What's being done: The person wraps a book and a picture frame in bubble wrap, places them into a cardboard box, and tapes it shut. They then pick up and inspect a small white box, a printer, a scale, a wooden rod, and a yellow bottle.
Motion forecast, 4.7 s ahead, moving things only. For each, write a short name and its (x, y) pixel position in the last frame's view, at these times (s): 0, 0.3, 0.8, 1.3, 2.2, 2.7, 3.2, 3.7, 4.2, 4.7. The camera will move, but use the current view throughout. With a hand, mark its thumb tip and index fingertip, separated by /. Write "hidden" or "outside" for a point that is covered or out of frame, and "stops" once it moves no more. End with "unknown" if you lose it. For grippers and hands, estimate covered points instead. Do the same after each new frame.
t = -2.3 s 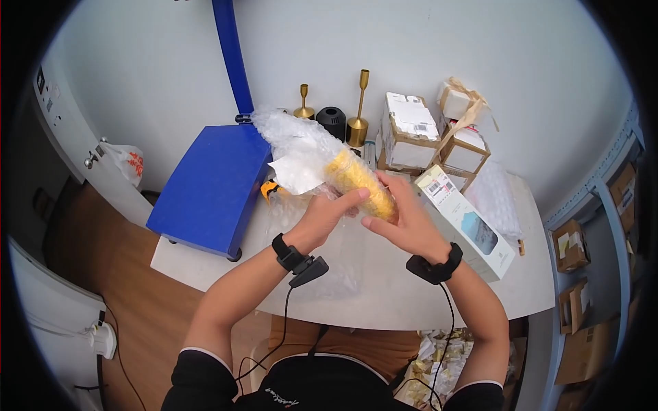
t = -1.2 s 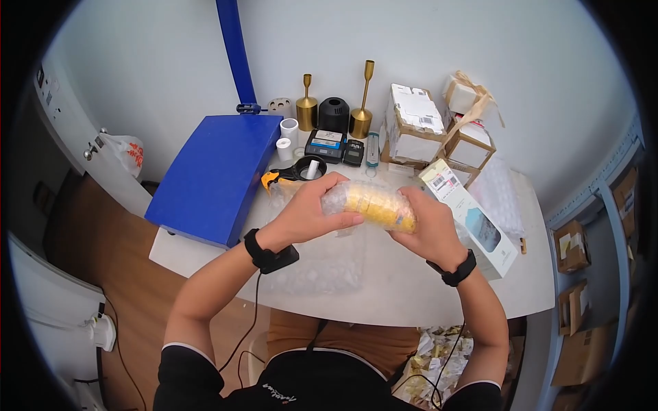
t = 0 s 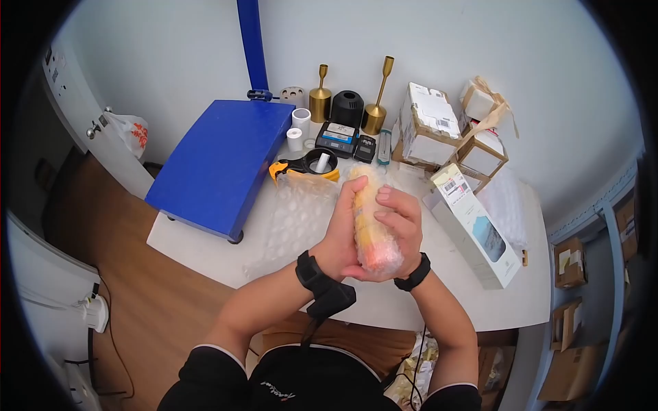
yellow bottle in bubble wrap: (371, 224) (379, 240) (421, 219) (404, 188) (372, 245) (367, 245) (373, 208) (374, 209) (357, 197) (348, 186)
clear air-cushion wrap sheet: (293, 224) (293, 224) (293, 224) (312, 227) (387, 260) (395, 255) (407, 218) (408, 214) (389, 190) (383, 182)
left hand: (359, 175)/(388, 188) (363, 193)/(389, 200) (374, 225)/(393, 244) (311, 289)/(319, 275) (325, 279)/(333, 276) (351, 253)/(354, 261) (364, 201)/(367, 194) (382, 210)/(378, 199) (365, 203)/(361, 192) (359, 196)/(351, 181)
right hand: (342, 269)/(376, 215) (347, 260)/(371, 218) (387, 220)/(406, 201) (376, 202)/(387, 192) (353, 228)/(370, 221) (353, 221)/(363, 219) (388, 179)/(383, 182) (394, 188)/(382, 195) (368, 205)/(373, 189) (344, 223)/(365, 187)

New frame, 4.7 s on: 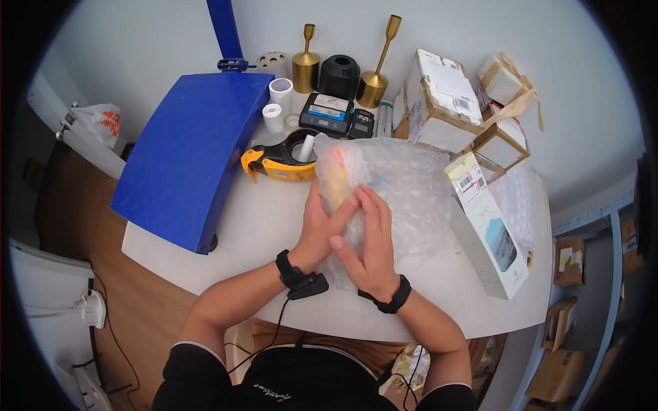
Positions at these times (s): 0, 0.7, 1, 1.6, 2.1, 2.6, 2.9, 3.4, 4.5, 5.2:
yellow bottle in bubble wrap: (339, 187) (366, 200) (358, 209) (357, 211) (342, 200) (345, 201) (347, 201) (342, 205) (345, 204) (346, 198)
clear air-cushion wrap sheet: (389, 195) (400, 201) (387, 201) (383, 199) (379, 184) (382, 181) (382, 181) (372, 181) (357, 195) (352, 184)
left hand: (354, 199)/(344, 176) (365, 213)/(355, 170) (363, 218)/(362, 183) (369, 226)/(370, 197) (353, 206)/(348, 185) (362, 214)/(346, 183) (360, 222)/(346, 185) (356, 228)/(355, 186) (358, 225)/(357, 184) (364, 219)/(351, 180)
right hand: (334, 238)/(362, 191) (373, 206)/(385, 188) (370, 216)/(374, 194) (379, 215)/(387, 201) (343, 247)/(363, 200) (341, 245)/(369, 192) (344, 247)/(365, 197) (350, 253)/(365, 196) (350, 254)/(354, 196) (339, 247)/(373, 189)

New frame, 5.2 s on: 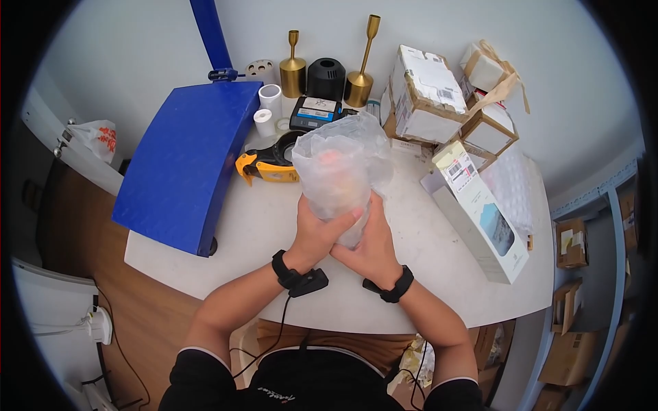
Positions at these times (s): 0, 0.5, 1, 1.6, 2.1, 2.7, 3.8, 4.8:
yellow bottle in bubble wrap: (337, 192) (343, 205) (332, 193) (344, 216) (333, 206) (360, 218) (461, 213) (538, 208)
clear air-cushion wrap sheet: (341, 177) (343, 200) (330, 187) (344, 216) (333, 206) (363, 223) (465, 218) (540, 209)
left hand: (356, 211)/(341, 174) (353, 218)/(351, 178) (346, 205)/(336, 168) (346, 211)/(361, 180) (325, 182)/(344, 177) (338, 170)/(365, 178) (418, 225)/(439, 249) (465, 189)/(463, 180)
right hand: (334, 240)/(363, 181) (353, 254)/(347, 192) (327, 250)/(365, 176) (349, 256)/(329, 226) (365, 212)/(338, 219) (360, 227)/(378, 181) (423, 221)/(440, 198) (553, 223)/(546, 198)

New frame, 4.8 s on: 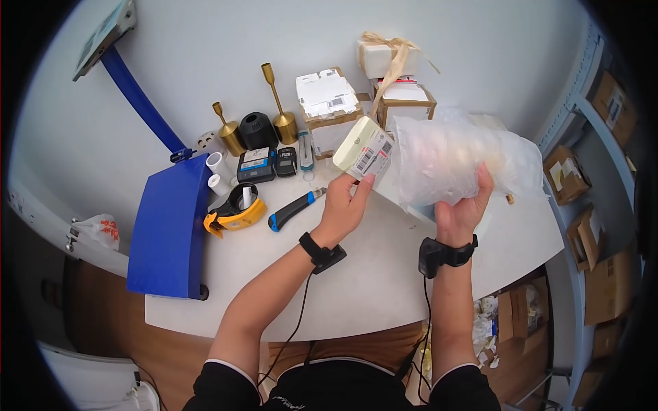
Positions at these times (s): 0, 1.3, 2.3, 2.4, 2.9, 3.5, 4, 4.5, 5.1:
yellow bottle in bubble wrap: (461, 159) (428, 156) (348, 174) (347, 181) (300, 205) (272, 232) (273, 235) (266, 231) (264, 232)
clear air-cushion wrap sheet: (463, 159) (427, 157) (339, 171) (338, 180) (288, 212) (260, 238) (262, 240) (255, 235) (254, 234)
tall white product box: (401, 195) (312, 240) (300, 246) (300, 245) (286, 272) (275, 272) (257, 261) (249, 247) (252, 242)
left hand: (371, 177)/(374, 170) (291, 276)/(302, 265) (284, 272)/(290, 258) (279, 282)/(283, 258) (274, 252)/(289, 176) (237, 272)/(252, 231) (234, 269)/(248, 239) (239, 269)/(247, 249) (216, 272)/(232, 266)
right hand: (483, 166)/(469, 145) (400, 175)/(413, 132) (320, 250)/(305, 186) (321, 248)/(305, 186) (285, 259)/(254, 205) (282, 263)/(262, 216) (276, 255)/(257, 205) (274, 251)/(271, 236) (280, 253)/(277, 243)

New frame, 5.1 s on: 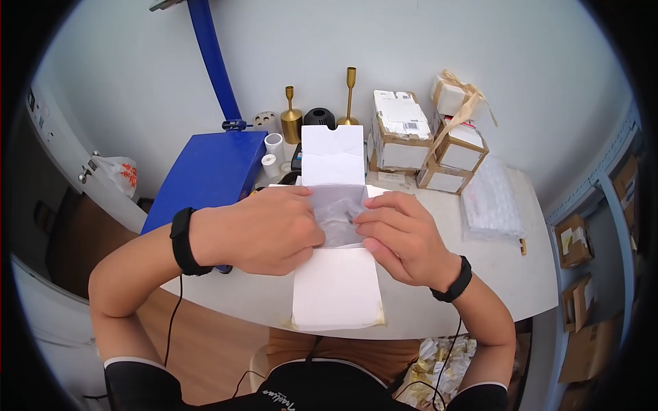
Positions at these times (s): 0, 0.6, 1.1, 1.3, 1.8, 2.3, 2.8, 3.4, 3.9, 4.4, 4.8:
tall white product box: (335, 228) (333, 225) (334, 220) (334, 221) (347, 203) (359, 189) (352, 195) (367, 212) (369, 203) (363, 204) (356, 209)
left hand: (291, 248)/(304, 246) (282, 263)/(264, 206) (318, 263)/(315, 219) (319, 257)/(315, 215) (345, 222)/(347, 189) (361, 206)/(293, 134) (352, 221)/(297, 136) (375, 252)/(375, 230) (369, 234)/(362, 186) (359, 226)/(357, 164) (324, 188)/(319, 139)
right hand: (367, 244)/(367, 235) (376, 264)/(398, 204) (345, 272)/(346, 223) (342, 268)/(345, 222) (374, 193)/(370, 194) (412, 172)/(402, 177) (400, 208)/(394, 205) (403, 185)/(409, 156) (378, 232)/(405, 143) (376, 225)/(427, 147) (375, 227)/(406, 149)

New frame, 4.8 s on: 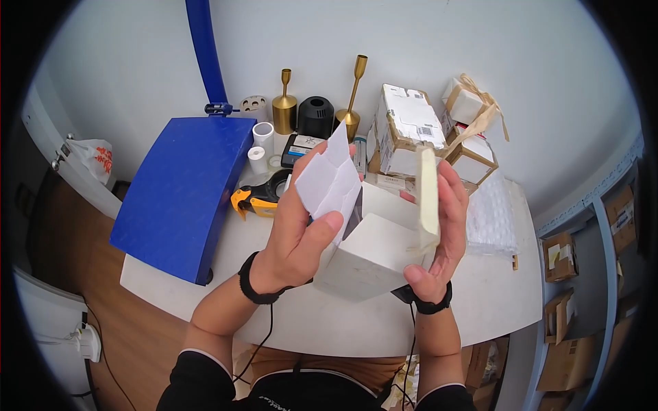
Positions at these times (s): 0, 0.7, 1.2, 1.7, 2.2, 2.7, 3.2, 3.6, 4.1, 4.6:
clear air-cushion wrap sheet: hidden hidden hidden hidden (375, 249) (373, 262) (370, 257) (371, 252) (368, 267) (381, 233)
left hand: (341, 216)/(335, 145) (351, 222)/(341, 150) (351, 224)/(328, 141) (342, 209)/(318, 139) (356, 266)/(362, 159) (351, 284)/(362, 194) (334, 307)/(365, 182) (204, 316)/(338, 179) (242, 311)/(350, 180) (325, 224)/(356, 156)
right hand: (400, 268)/(444, 173) (383, 272)/(392, 205) (427, 260)/(445, 178) (394, 285)/(469, 194) (382, 285)/(485, 210) (399, 296)/(465, 173) (398, 281)/(455, 172) (398, 286)/(453, 171) (385, 310)/(447, 189) (381, 293)/(442, 187)

